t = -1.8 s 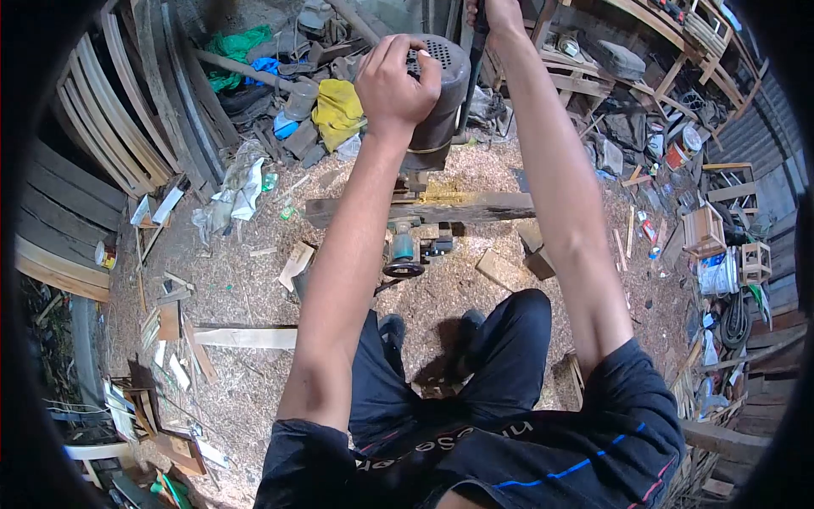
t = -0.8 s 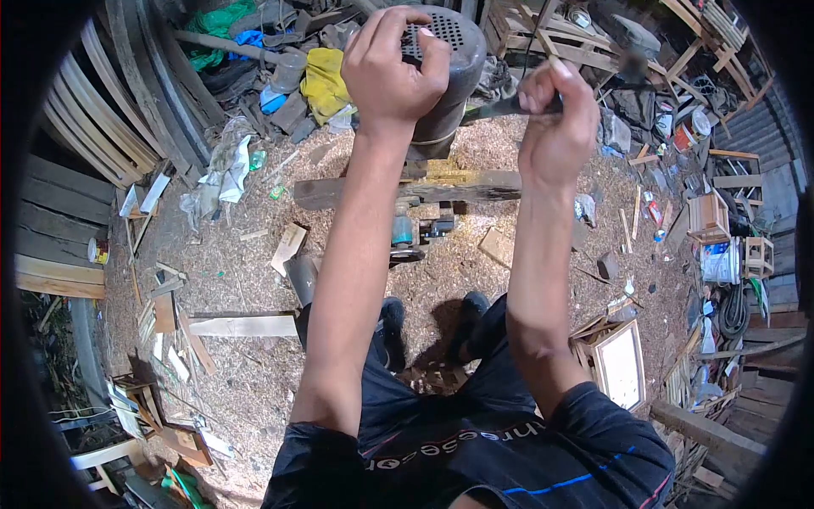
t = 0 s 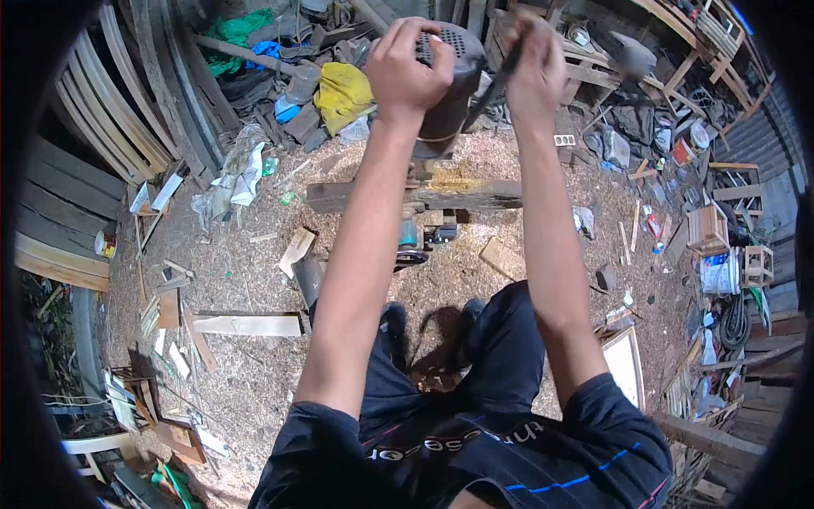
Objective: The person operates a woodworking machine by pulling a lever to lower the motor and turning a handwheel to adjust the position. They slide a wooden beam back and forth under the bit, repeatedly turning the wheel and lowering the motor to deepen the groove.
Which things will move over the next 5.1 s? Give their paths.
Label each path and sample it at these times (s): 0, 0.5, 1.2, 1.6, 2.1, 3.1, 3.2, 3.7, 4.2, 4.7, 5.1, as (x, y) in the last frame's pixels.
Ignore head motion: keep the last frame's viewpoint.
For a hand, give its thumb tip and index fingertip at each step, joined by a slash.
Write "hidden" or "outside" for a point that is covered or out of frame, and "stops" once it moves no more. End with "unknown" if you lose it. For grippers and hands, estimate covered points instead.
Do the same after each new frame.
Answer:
green lever with black grip: (499, 79) (482, 30) hidden hidden hidden hidden hidden outside outside (489, 35) (498, 87)
left hand: (432, 38)/(434, 29) (443, 14)/(443, 6) (371, 214)/(367, 202) (381, 271)/(377, 263) (390, 285)/(378, 275) (390, 276)/(386, 273) (390, 264)/(384, 261) (415, 67)/(411, 46) (434, 23)/(436, 13) (440, 37)/(435, 29) (443, 50)/(438, 41)
right hand: (532, 29)/(517, 24) (473, 15)/(486, 5) (448, 204)/(452, 195) (408, 263)/(419, 241) (415, 271)/(419, 240) (417, 270)/(423, 241) (421, 254)/(427, 232) (494, 75)/(499, 56) outside outside (538, 7)/(513, 26)

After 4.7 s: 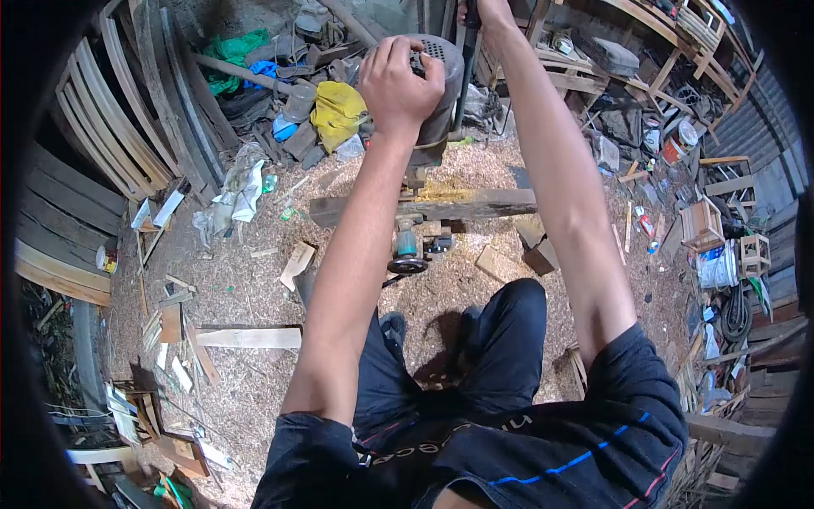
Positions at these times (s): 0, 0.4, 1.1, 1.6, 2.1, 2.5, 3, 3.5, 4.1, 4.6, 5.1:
grey cylindrical motor head: (432, 97) (432, 108) (429, 107) (433, 98) (437, 89) (416, 101) (416, 101) (416, 101) (416, 101) (416, 101) (433, 89)
green lever with black grip: (469, 51) (476, 99) (465, 138) (469, 85) (463, 9) stops
left hand: (424, 56)/(419, 50) (426, 68)/(422, 60) (424, 79)/(422, 68) (427, 56)/(425, 46) (428, 47)/(428, 37) (375, 143)/(366, 122) (383, 287)/(372, 274) (389, 288)/(382, 288) (401, 288)/(394, 289) (369, 182)/(364, 174) (420, 32)/(415, 29)
right hand: outside (509, 23)/(487, 42) (513, 161)/(500, 172) (484, 14)/(490, 2) (461, 52)/(463, 43) (448, 185)/(450, 177) (413, 292)/(418, 252) (414, 296)/(420, 254) (412, 297)/(422, 256) (460, 172)/(460, 164) outside

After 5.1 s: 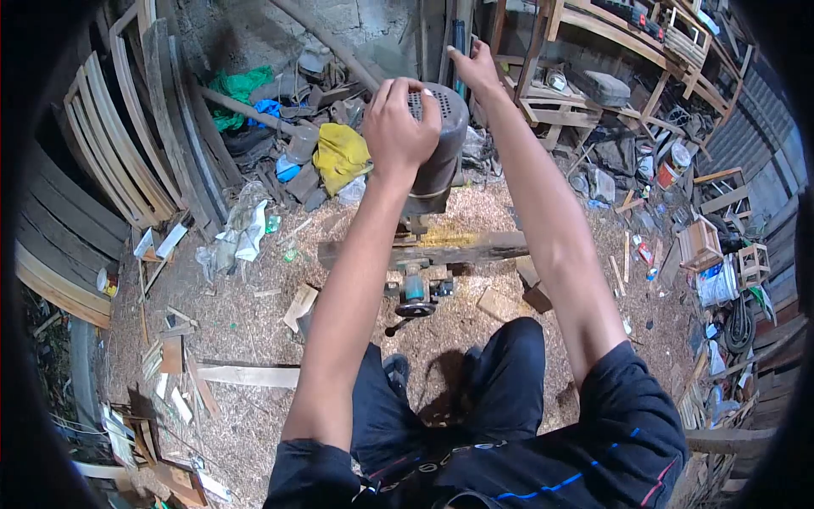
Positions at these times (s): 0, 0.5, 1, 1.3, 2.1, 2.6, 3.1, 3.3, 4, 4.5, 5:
grey cylindrical motor head: (435, 143) (434, 149) (432, 158) (433, 156) (437, 152) (434, 143) (421, 151) (421, 151) (421, 151) (421, 151) (430, 143)
green lever with black grip: (459, 53) (471, 106) (477, 186) (460, 204) (474, 188) (474, 75) (465, 92) stops
left hand: (424, 90)/(419, 86) (422, 100)/(420, 99) (419, 112)/(418, 111) (419, 120)/(421, 116) (423, 105)/(424, 102) (423, 89)/(423, 83) (366, 195)/(355, 178) (382, 303)/(375, 296) (411, 332)/(407, 327) (416, 324)/(413, 318) (414, 97)/(413, 89)
right hand: (447, 45)/(475, 41) (481, 16)/(466, 44) (510, 79)/(488, 97) (513, 133)/(497, 158) (510, 102)/(491, 102) (461, 85)/(462, 82) (464, 225)/(465, 218) (428, 315)/(426, 295) (432, 328)/(423, 299) (432, 326)/(424, 299) (476, 77)/(473, 73)

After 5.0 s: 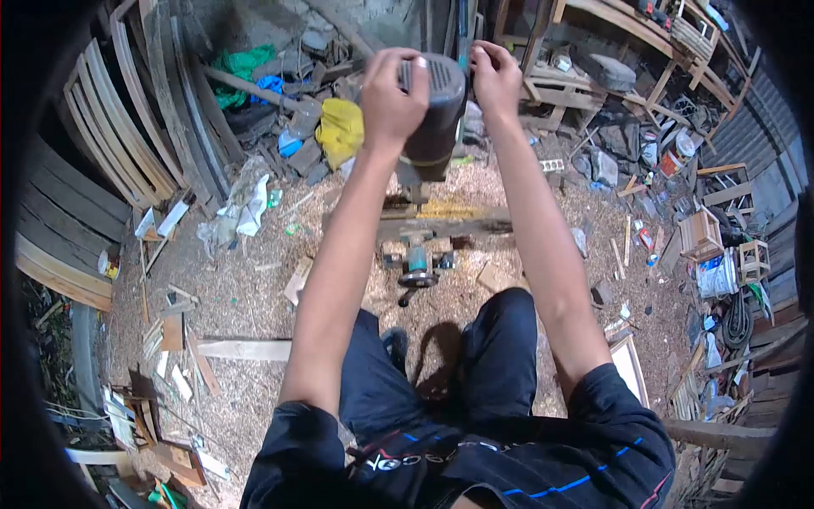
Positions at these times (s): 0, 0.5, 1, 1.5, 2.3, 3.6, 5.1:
grey cylindrical motor head: (432, 112) (438, 112) (434, 125) (434, 125) (437, 122) (421, 127) (421, 127)
green lever with black grip: (463, 38) (466, 52) (477, 126) (465, 140) (477, 135) hidden hidden
left hand: (416, 62)/(416, 55) (421, 71)/(422, 72) (416, 89)/(419, 90) (413, 92)/(421, 93) (419, 91)/(428, 93) (385, 270)/(387, 276) (400, 280)/(403, 291)
right hand: (478, 47)/(475, 45) outside/(462, 14) (502, 56)/(483, 66) (510, 116)/(500, 140) (524, 154)/(503, 162) (420, 292)/(444, 259) (421, 299)/(442, 269)

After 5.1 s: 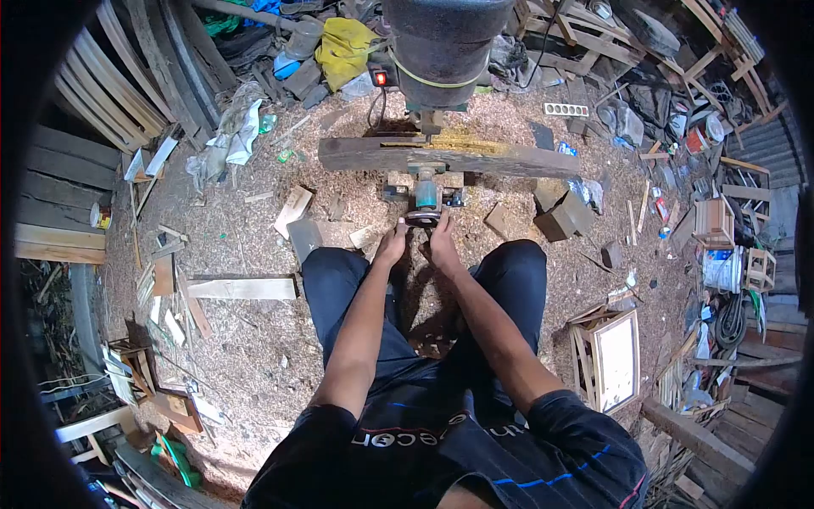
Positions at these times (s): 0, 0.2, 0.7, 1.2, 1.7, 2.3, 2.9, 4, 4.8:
grey cylindrical motor head: (445, 43) (445, 43) (445, 43) (469, 19) (463, 34) (460, 40) (463, 47) (464, 29) (442, 42)
green lever with black grip: hidden hidden outside outside outside (530, 45) (518, 95) outside hidden
left hand: (401, 218)/(403, 229) (400, 219)/(402, 230) (371, 65)/(372, 53) outside outside outside outside outside (411, 244)/(403, 206)
right hand: (423, 240)/(449, 209) (424, 245)/(449, 210) (509, 90)/(539, 74) outside outside outside (571, 119)/(552, 139) outside (426, 247)/(449, 208)

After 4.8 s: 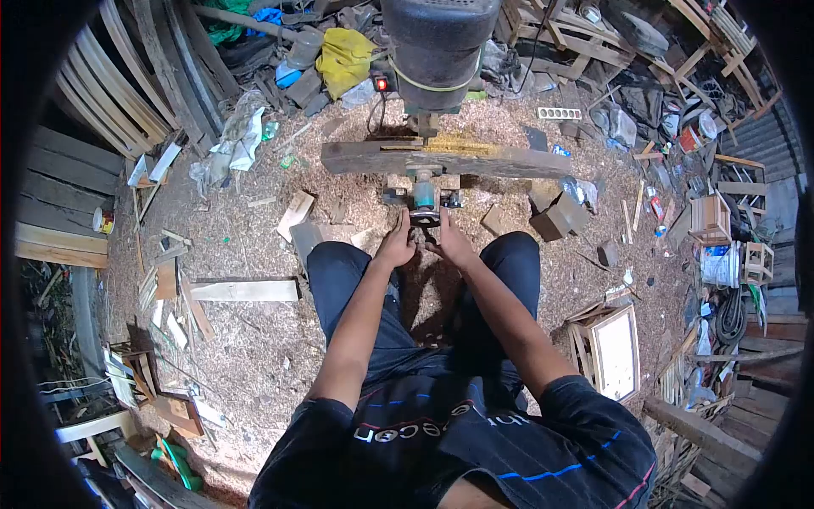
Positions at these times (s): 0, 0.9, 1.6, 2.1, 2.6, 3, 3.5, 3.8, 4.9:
grey cylindrical motor head: (438, 46) (438, 46) (448, 32) (445, 35) (438, 36) (435, 51) (435, 54) (435, 51) (435, 43)
green lever with black grip: hidden hidden outside outside (508, 56) (505, 80) (504, 115) (504, 111) outside
crank handle with black knob: (431, 241) hidden (449, 244) stops
left hand: (409, 243)/(402, 206) (414, 248)/(405, 207) outside outside (466, 73)/(458, 46) (418, 178)/(416, 161) (428, 191)/(431, 176) (432, 173)/(433, 157) (404, 195)/(402, 181)
right hand: (424, 245)/(446, 207) (445, 239)/(445, 209) outside outside outside (559, 46)/(534, 62) (545, 147)/(523, 151) (547, 131)/(526, 140) (472, 170)/(482, 156)

